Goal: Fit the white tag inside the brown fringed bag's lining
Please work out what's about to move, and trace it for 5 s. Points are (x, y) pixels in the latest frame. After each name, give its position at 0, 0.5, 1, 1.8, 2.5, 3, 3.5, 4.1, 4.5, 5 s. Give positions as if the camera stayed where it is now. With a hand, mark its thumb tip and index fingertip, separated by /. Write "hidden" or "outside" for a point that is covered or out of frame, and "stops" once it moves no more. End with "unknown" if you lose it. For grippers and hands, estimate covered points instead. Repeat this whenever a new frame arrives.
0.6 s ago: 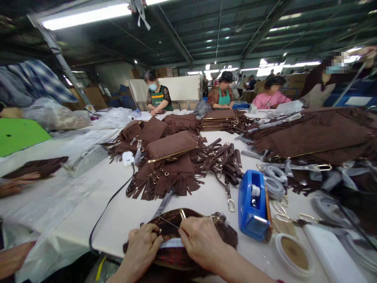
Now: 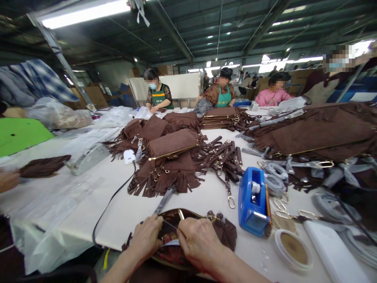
coiled wrapped strap with gold clasp: (181, 215) (181, 215) (181, 217) (178, 221) (179, 217) (179, 222) (178, 227) (191, 231) stops
white tag: (173, 243) (173, 244) (171, 246) (168, 249) (170, 247) (169, 246) (170, 244) (161, 247) (163, 248) (165, 249)
left hand: (157, 241)/(161, 232) (160, 243)/(163, 244) (157, 244)/(159, 242) (151, 238)/(156, 243) (158, 244)/(158, 243) (153, 242)/(159, 243) (150, 241)/(153, 241) (148, 244)/(154, 243) (148, 245)/(156, 245) (150, 246)/(156, 245)
right hand: (180, 231)/(182, 236) (181, 230)/(183, 236) (180, 233)/(182, 239) (179, 237)/(180, 239) (180, 230)/(182, 235) (181, 236)/(182, 240) (181, 245)/(182, 247) (175, 261)/(176, 262) (173, 268)/(174, 268) (174, 273)/(174, 272)

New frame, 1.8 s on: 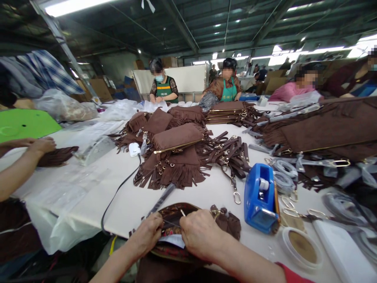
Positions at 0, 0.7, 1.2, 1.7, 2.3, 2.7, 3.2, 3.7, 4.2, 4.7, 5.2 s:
coiled wrapped strap with gold clasp: (183, 214) (185, 210) (184, 214) (183, 220) (196, 224) (196, 225) (196, 227) stops
left hand: (156, 229)/(161, 233) (163, 235)/(164, 233) (158, 232)/(164, 234) (155, 231)/(159, 231) (153, 234)/(160, 233) (154, 234)/(162, 236) (156, 236)/(162, 235) (159, 231)/(162, 236) (160, 229)/(166, 230) (158, 229)/(163, 235) (162, 227)/(162, 235)
right hand: (185, 229)/(186, 231) (186, 223)/(188, 227) (187, 229)/(188, 232) (186, 237)/(188, 239) (180, 251)/(181, 253) (179, 258)/(179, 258) (180, 263)/(180, 262) (180, 267)/(180, 264) stops

